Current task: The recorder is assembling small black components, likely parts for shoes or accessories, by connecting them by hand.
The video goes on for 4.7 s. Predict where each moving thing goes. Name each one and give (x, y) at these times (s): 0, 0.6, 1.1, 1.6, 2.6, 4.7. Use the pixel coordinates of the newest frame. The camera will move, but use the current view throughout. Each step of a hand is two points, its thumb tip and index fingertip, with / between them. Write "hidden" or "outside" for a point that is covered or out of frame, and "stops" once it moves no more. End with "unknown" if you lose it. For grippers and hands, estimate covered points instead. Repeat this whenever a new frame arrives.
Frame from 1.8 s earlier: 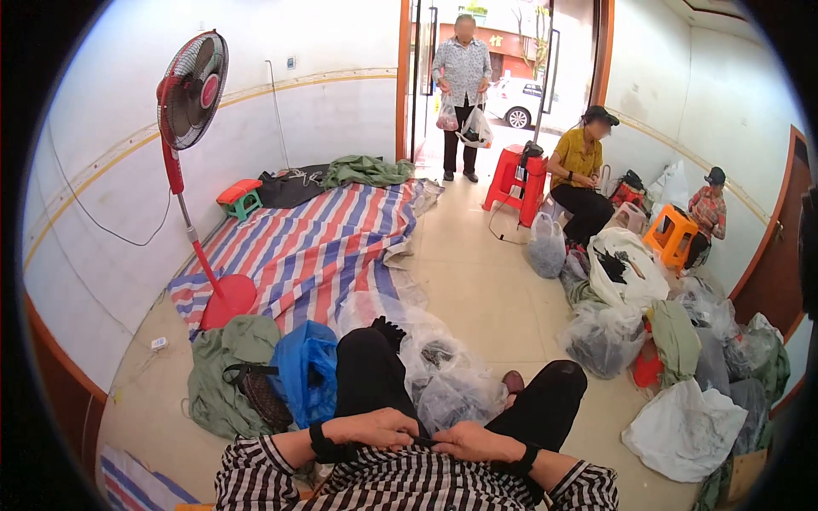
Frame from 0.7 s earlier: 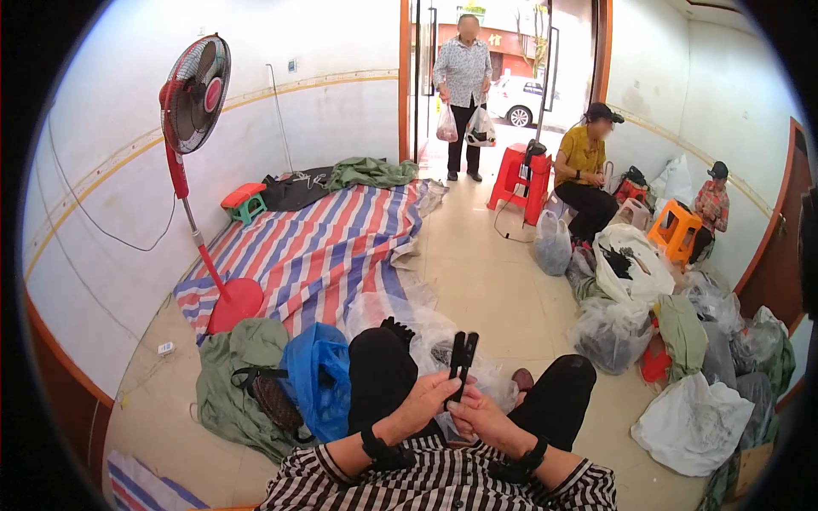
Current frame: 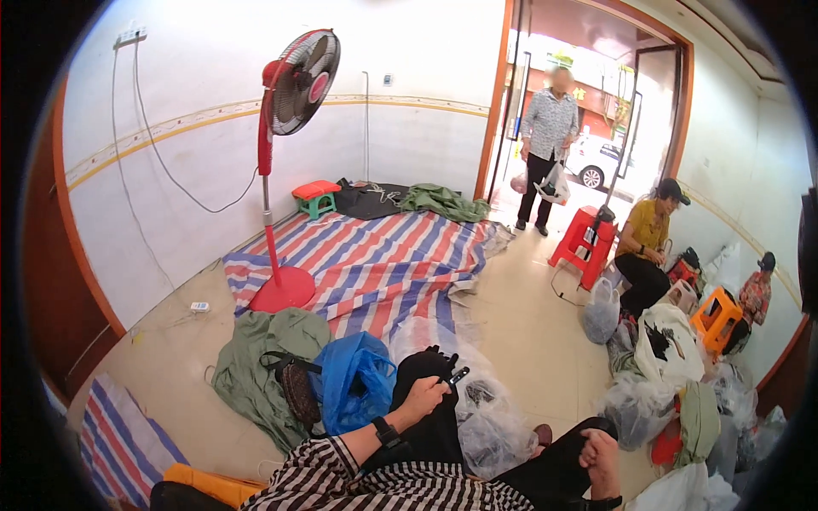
black strap with holes: (456, 377) (441, 377) (433, 385) (430, 388) (433, 394) hidden

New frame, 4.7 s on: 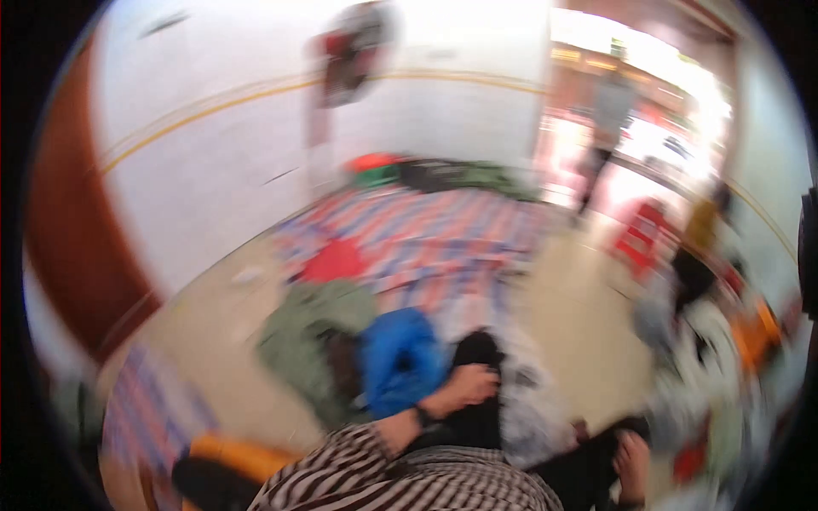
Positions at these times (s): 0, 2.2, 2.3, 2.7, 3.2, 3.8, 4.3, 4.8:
black strap with rounded end: hidden hidden hidden hidden hidden (81, 264) (77, 278) (104, 271)
black strap with holes: hidden (500, 343) (496, 348) (405, 310) (265, 238) (86, 250) (81, 264) (110, 260)
left hand: (491, 381)/(493, 381) (495, 355)/(496, 360) (494, 355)/(495, 360) (486, 341)/(490, 343) (275, 248)/(288, 250) (94, 252)/(98, 248) (89, 264)/(92, 265) (118, 264)/(122, 265)
right hand: (624, 435)/(620, 439) (613, 402)/(608, 400) (612, 403)/(608, 401) (609, 398)/(604, 398) (606, 401)/(601, 401) (612, 407)/(606, 409) (608, 398)/(602, 397) (607, 407)/(600, 404)

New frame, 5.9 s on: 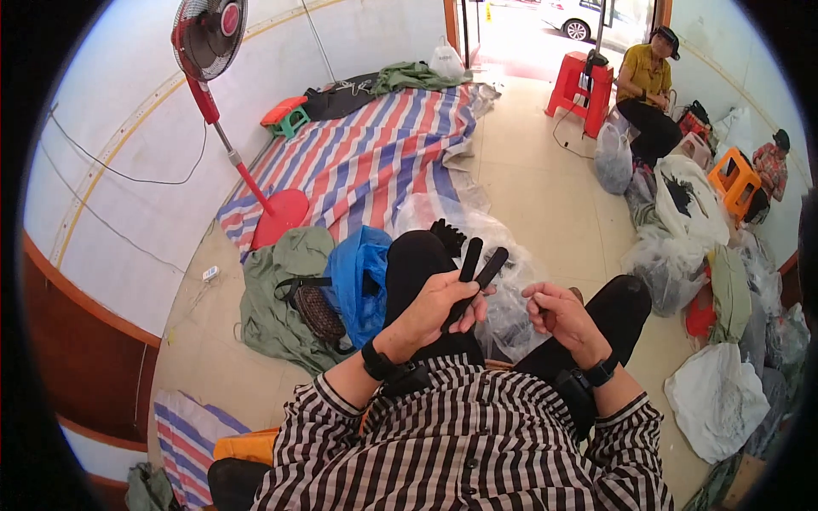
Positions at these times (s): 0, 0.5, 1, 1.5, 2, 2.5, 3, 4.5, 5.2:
black strap with rounded end: (469, 263) (470, 278) (483, 300) (470, 289) (480, 292) (473, 289) (471, 283) (490, 309) (494, 306)
black strap with holes: (484, 276) (489, 289) (501, 315) (487, 300) (492, 296) (488, 291) (486, 287) (509, 327) (521, 321)
small metal buckle: hidden hidden (534, 309) (517, 321) (504, 317) (501, 320) (529, 312) (511, 329) (516, 326)
left hand: (473, 283)/(488, 291) (480, 296)/(490, 304) (491, 317)/(496, 331) (478, 306)/(485, 319) (498, 319)/(500, 325) (491, 317)/(493, 322) (476, 301)/(489, 303) (496, 332)/(502, 344) (506, 325)/(508, 343)
right hand: (537, 296)/(527, 295) (530, 297)/(516, 302) (538, 288)/(521, 288) (523, 315)/(505, 306) (511, 319)/(494, 294) (504, 329)/(501, 313) (526, 320)/(524, 307) (520, 330)/(514, 319) (527, 326)/(520, 315)

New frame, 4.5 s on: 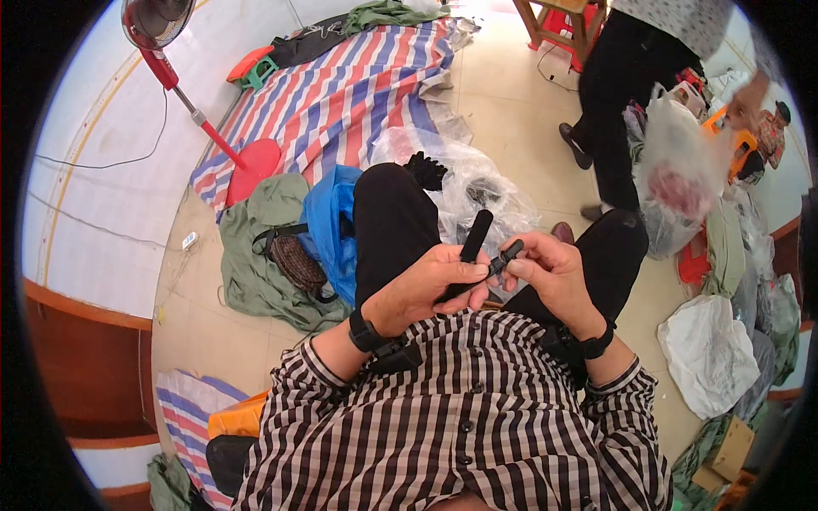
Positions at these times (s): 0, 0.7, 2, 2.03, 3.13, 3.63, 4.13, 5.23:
black strap with rounded end: (474, 240) (479, 237) (463, 239) (463, 240) (380, 266) (400, 257) (388, 266) (392, 266)
black strap with holes: (498, 262) (511, 254) (501, 270) (501, 270) (476, 292) (477, 296) (480, 304) (483, 308)
small metal buckle: (500, 263) (506, 260) hidden hidden (491, 293) (489, 294) (499, 297) (505, 304)
left hand: (483, 267)/(491, 282) (494, 259)/(497, 280) (490, 255)/(481, 275) (490, 253)/(481, 274) (441, 276)/(441, 303) (459, 287)/(453, 307) (453, 294)/(459, 309) (459, 301)/(465, 316)
right hand: (511, 265)/(503, 252) (519, 260)/(510, 247) (500, 277)/(501, 260) (500, 277)/(502, 259) (481, 303)/(480, 273) (480, 301)/(476, 275) (476, 318)/(479, 285) (485, 316)/(501, 287)

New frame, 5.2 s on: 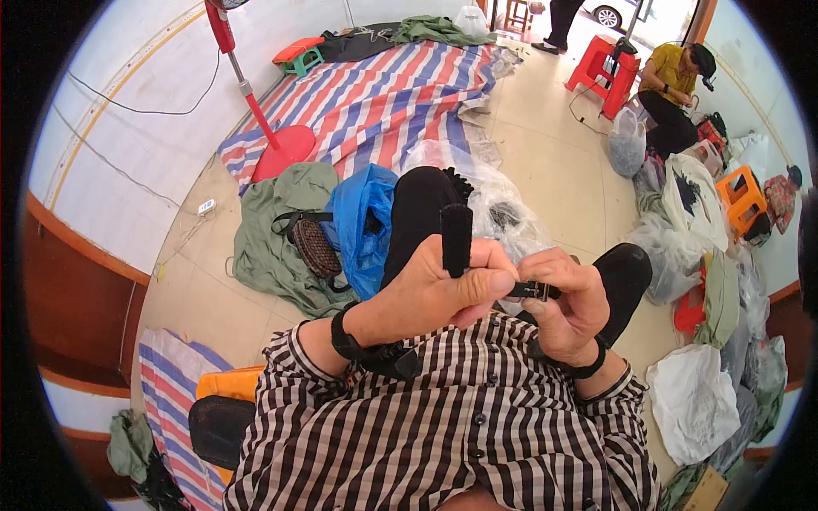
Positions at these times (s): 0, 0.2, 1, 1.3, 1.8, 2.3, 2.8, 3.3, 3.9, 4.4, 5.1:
black strap with rounded end: (456, 241) (459, 236) (465, 237) (471, 237) (481, 250) (467, 280) (489, 257) (489, 252) (489, 277) (492, 264) (477, 268)
black strap with holes: (524, 290) (526, 286) (523, 297) (518, 301) (515, 293) (488, 286) (495, 296) (520, 258) (501, 251) (508, 283) (513, 273)
small metal buckle: (541, 291) (544, 285) (516, 296) (509, 299) (500, 291) hidden hidden hidden hidden hidden hidden
left hand: (511, 277)/(508, 295) (513, 272)/(514, 290) (504, 287)/(497, 295) (499, 296)/(489, 298) (484, 285)/(480, 286) (474, 297)/(469, 296) (492, 284)/(484, 295) (497, 254)/(484, 256) (503, 277)/(495, 266) (507, 289)/(508, 269) (502, 287)/(500, 291)
right hand: (521, 301)/(541, 274) (529, 299)/(543, 275) (510, 301)/(526, 282) (508, 304)/(517, 285) (501, 304)/(506, 282) (493, 303)/(493, 295) (502, 292)/(503, 285) (513, 261)/(525, 248) (511, 265)/(508, 263) (522, 287)/(518, 296) (532, 265)/(531, 265)

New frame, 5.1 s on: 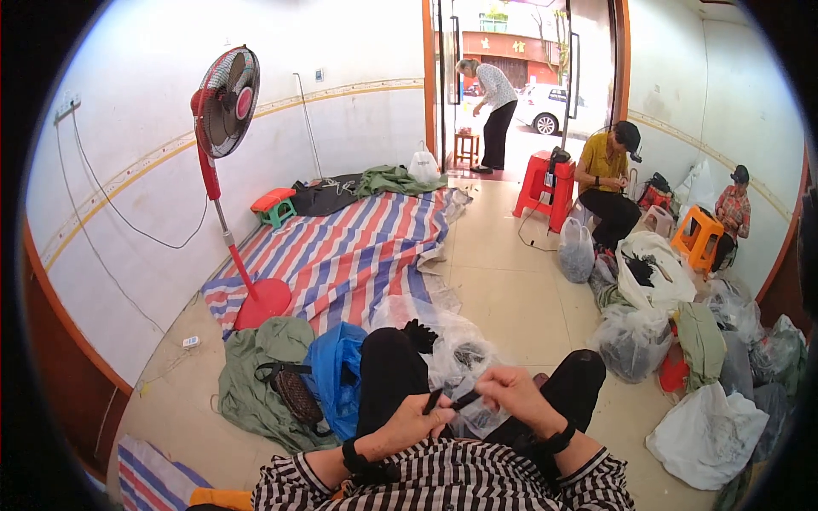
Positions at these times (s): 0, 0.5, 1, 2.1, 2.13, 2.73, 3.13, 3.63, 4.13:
black strap with rounded end: (432, 401) (450, 377) (446, 366) (455, 371) (454, 371) (453, 359) (450, 359) (453, 356) (454, 363)
black strap with holes: (464, 400) (470, 365) (468, 370) (474, 364) stops
left hand: (455, 412)/(455, 417) (467, 385)/(469, 389) (469, 375)/(472, 380) (474, 374)/(477, 375) (473, 375)/(476, 376) (479, 373)/(479, 373) stops
right hand: (479, 390)/(479, 391) (476, 376)/(472, 375) (486, 363)/(479, 368) (489, 363)/(484, 370) (489, 363)/(484, 371) (499, 354)/(491, 357) (490, 365)/(488, 371) stops

